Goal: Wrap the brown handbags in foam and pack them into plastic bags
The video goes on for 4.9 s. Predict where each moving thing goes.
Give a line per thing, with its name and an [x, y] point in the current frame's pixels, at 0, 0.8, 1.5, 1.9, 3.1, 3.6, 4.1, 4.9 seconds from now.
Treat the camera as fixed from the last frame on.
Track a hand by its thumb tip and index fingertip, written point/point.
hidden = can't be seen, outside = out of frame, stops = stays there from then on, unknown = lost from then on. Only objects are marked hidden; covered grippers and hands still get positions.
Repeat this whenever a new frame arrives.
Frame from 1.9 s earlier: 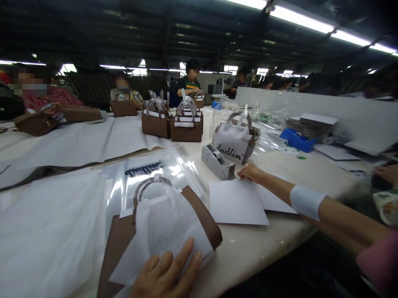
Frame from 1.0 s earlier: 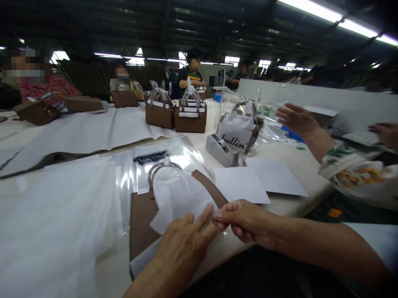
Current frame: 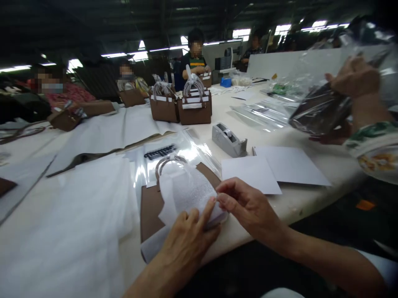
brown handbag: [179, 204] [191, 202] [196, 200] [195, 199] [190, 209] [190, 209] [191, 201] [192, 201]
left hand: [210, 236]/[223, 226] [155, 247]/[161, 245] [155, 229]/[153, 226] [142, 203]/[153, 188] [152, 182]/[156, 187] [159, 179]/[158, 182] [143, 250]/[144, 240] [150, 244]/[154, 239]
right hand: [220, 197]/[217, 194] [175, 208]/[167, 188] [178, 242]/[157, 245] [178, 249]/[159, 248] [167, 237]/[163, 236] [170, 233]/[163, 232] [176, 233]/[161, 238] [177, 251]/[159, 252]

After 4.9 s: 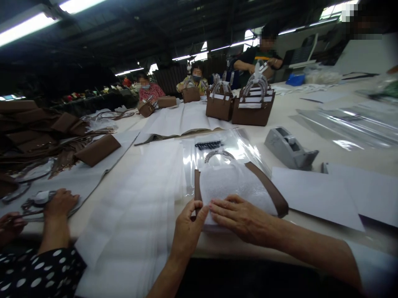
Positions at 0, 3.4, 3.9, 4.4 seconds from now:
brown handbag: [236, 192] [230, 197] hidden hidden
white foam sheet: [235, 188] [231, 197] hidden hidden
white and tan cardboard sheet: [312, 195] [303, 163] outside [368, 165]
left hand: [204, 208]/[205, 207] [208, 208]/[193, 190] unknown
right hand: [224, 223]/[209, 218] [332, 130]/[335, 134] outside [368, 159]/[367, 157]

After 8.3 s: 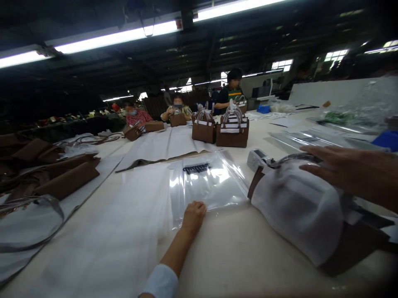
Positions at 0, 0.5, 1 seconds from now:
left hand: [208, 212]/[206, 206] [210, 209]/[210, 203] [211, 204]/[212, 206]

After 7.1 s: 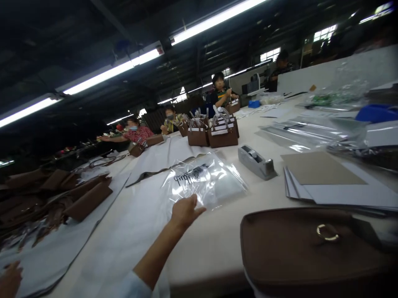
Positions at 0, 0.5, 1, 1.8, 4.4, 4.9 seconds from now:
brown handbag: hidden hidden [286, 193] [281, 186] [281, 186] [276, 195]
white foam sheet: hidden hidden [285, 195] [281, 188] [281, 188] [279, 204]
clear plastic bag with logo: [196, 184] [199, 192] [201, 196] [207, 212] [199, 189] [198, 191]
left hand: [207, 210]/[198, 207] [191, 163]/[188, 164] [200, 178]/[196, 179] [196, 189]/[200, 185] [225, 222]/[225, 200] [202, 192]/[204, 193]

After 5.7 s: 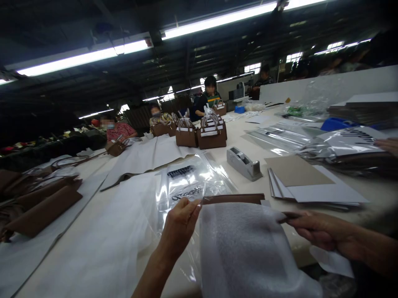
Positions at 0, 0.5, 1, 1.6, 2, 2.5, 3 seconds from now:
brown handbag: [246, 247] [240, 233] [235, 222] [218, 228] [203, 222] [224, 212] [224, 204]
white foam sheet: [246, 252] [240, 234] [236, 220] [221, 227] [199, 222] [224, 210] [224, 199]
clear plastic bag with logo: [187, 207] [199, 201] [203, 201] [180, 200] [194, 203] [221, 206] [217, 198]
left hand: [200, 207]/[205, 201] [189, 245]/[190, 235] [210, 247]/[215, 249] [221, 171]/[220, 173] [254, 213]/[259, 202] [197, 241]/[183, 227] [198, 243]/[184, 226]

